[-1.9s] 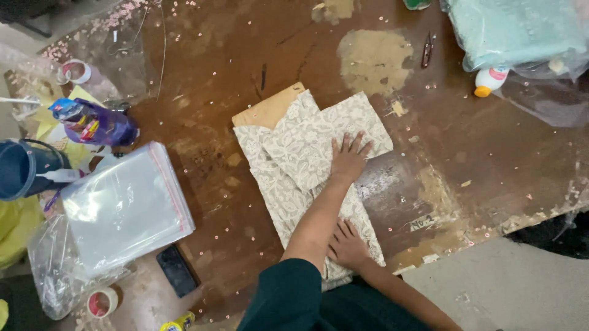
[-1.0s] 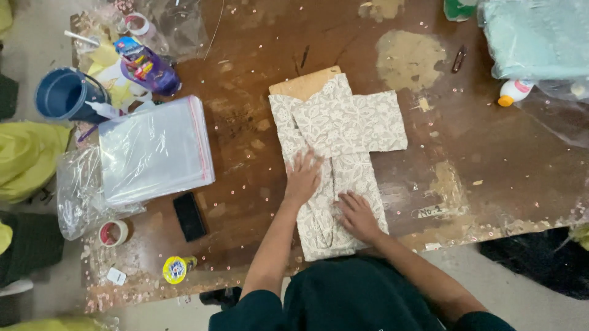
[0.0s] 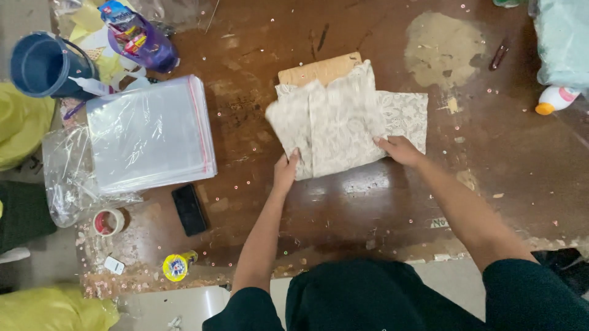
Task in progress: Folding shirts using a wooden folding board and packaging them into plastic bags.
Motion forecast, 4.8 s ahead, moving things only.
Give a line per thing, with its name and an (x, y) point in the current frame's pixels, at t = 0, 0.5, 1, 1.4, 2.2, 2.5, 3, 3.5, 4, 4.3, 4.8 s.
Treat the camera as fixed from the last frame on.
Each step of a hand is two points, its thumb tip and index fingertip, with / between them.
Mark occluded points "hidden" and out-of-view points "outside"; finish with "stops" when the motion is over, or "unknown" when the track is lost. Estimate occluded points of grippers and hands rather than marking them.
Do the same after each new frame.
beige lace shirt: (335, 127) (339, 116) (336, 126) (338, 183) (330, 191) (330, 190) (330, 193) (334, 190) (332, 186) (332, 186) (335, 169)
wooden folding board: (328, 106) (333, 104) (332, 112) (351, 207) (341, 205) (340, 205) (341, 207) (345, 201) (341, 195) (343, 199) (355, 184)
left hand: (299, 149)/(297, 147) (293, 130)/(292, 134) (299, 141)/(291, 136) (277, 200)/(283, 194) (302, 228)/(295, 223) (312, 228)/(299, 223) (305, 232)/(301, 226) (301, 231)/(298, 219) (299, 224)/(302, 223) (303, 227)/(293, 223) (321, 218)/(311, 216)
right hand: (377, 140)/(380, 145) (371, 123)/(379, 133) (363, 129)/(377, 128) (383, 161)/(379, 156) (363, 192)/(359, 189) (369, 212)/(362, 196) (368, 217)/(360, 208) (379, 215)/(381, 205) (373, 211)/(372, 204) (394, 211)/(400, 209) (379, 214)/(387, 204)

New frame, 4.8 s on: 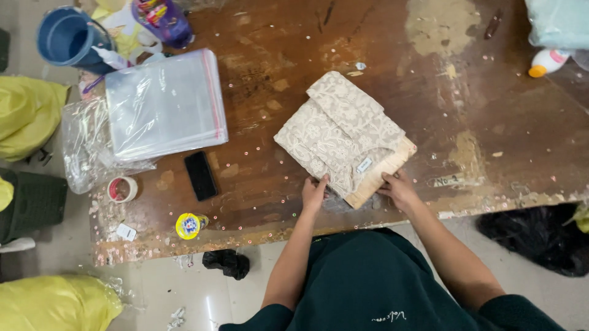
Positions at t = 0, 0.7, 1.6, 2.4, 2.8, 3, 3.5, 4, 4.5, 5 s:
beige lace shirt: (339, 134) (334, 143) (329, 149) (332, 174) (329, 149) (325, 148) (307, 142) (318, 146) (402, 174) (438, 197)
wooden folding board: (357, 154) (472, 139) stops
clear plastic bag: hidden hidden hidden hidden hidden hidden (155, 98) (196, 117) (316, 146) (333, 146)
left hand: (327, 176)/(316, 179) (311, 183)/(309, 187) (311, 187)/(309, 191) (314, 189)/(292, 192) (330, 177)/(322, 170) (340, 184)/(329, 166) (206, 118)/(199, 116) (241, 133)/(237, 133) (341, 202)/(337, 199) (378, 185)/(380, 169)
right hand: (382, 172)/(389, 166) (417, 153)/(429, 134) (355, 155)/(346, 147) (351, 162)/(360, 147) (313, 163)/(328, 148) (315, 160)/(330, 145) (298, 150)/(312, 138) (313, 151)/(331, 144) (397, 174)/(415, 169) (432, 201)/(448, 196)

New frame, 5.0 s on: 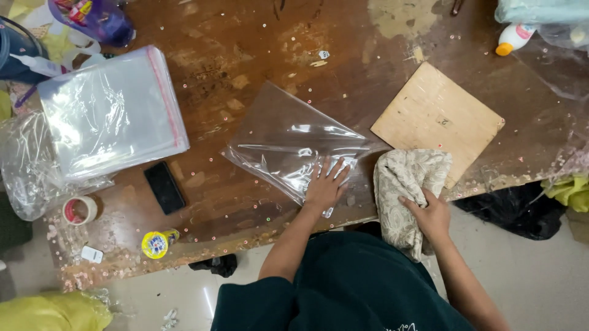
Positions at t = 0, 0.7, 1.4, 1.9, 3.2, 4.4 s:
beige lace shirt: (408, 193) (357, 187) (322, 162) (326, 174) (325, 168) (321, 136)
clear plastic bag: (299, 147) (291, 145) (287, 138) (330, 178) (322, 163) (321, 136)
left hand: (348, 185)/(349, 167) (324, 191)/(337, 185) (340, 211)/(343, 197) (330, 212)/(335, 214) (306, 157)/(300, 140) (357, 188)/(354, 166)
right hand: (402, 199)/(417, 190) (352, 203)/(352, 185) (329, 186)/(339, 174) (316, 175)/(325, 161) (319, 219)/(306, 205) (342, 171)/(331, 175)

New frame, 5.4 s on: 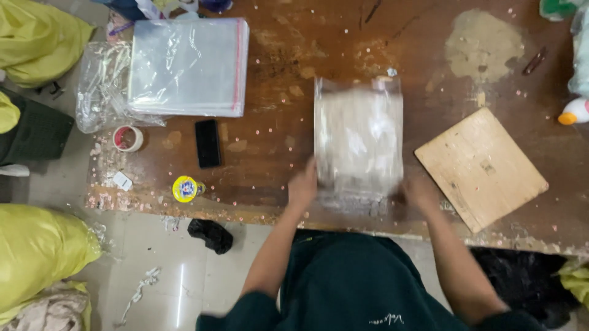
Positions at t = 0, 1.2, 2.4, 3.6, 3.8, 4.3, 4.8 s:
beige lace shirt: (359, 143) (354, 171) (354, 136) stops
clear plastic bag: (359, 143) (353, 170) (353, 145) (352, 144) (352, 144) (353, 143) (352, 149)
left hand: (313, 181)/(316, 164) (307, 205)/(310, 179) (328, 199)/(331, 171) (309, 189)/(312, 193) (306, 187)/(311, 190) (295, 182)/(299, 178) (295, 200)/(308, 195)
right hand: (401, 189)/(403, 195) (385, 215)/(384, 219) (352, 195)/(356, 177) (312, 204)/(314, 202) (327, 211)/(329, 211) (526, 218)/(540, 211) (395, 206)/(384, 195)

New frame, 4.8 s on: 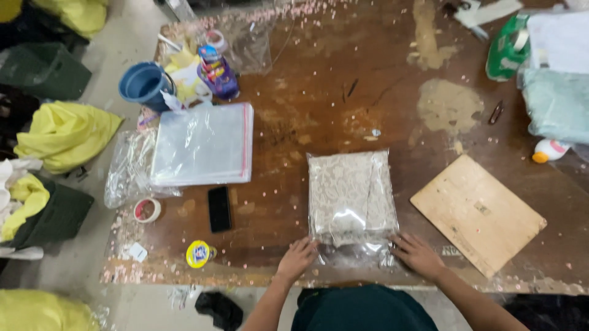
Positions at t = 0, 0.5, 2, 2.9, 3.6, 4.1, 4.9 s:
left hand: (304, 261)/(316, 254) (315, 235)/(311, 241) (357, 187)/(354, 173) (357, 187)/(354, 168) (359, 185)/(355, 169) (351, 185)/(354, 172) (329, 229)/(324, 216)
right hand: (402, 260)/(389, 249) (404, 236)/(402, 240) (358, 194)/(362, 176) (360, 195)/(363, 177) (361, 193)/(364, 176) (355, 210)/(356, 194) (315, 184)/(311, 172)

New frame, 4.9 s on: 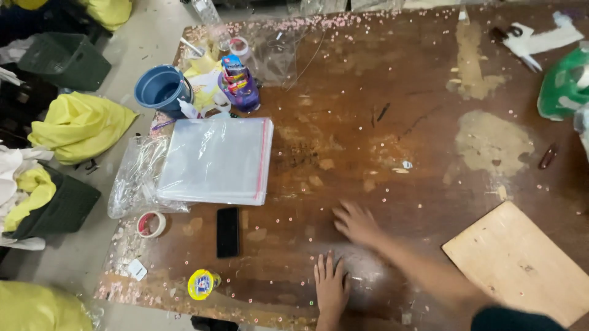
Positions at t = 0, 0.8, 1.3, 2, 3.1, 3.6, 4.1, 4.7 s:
left hand: (348, 275)/(343, 258) (352, 279)/(343, 256) (316, 269)/(315, 249) outside outside outside outside outside
right hand: (337, 223)/(333, 208) (357, 290)/(356, 266) (303, 295)/(313, 283) outside outside outside outside outside

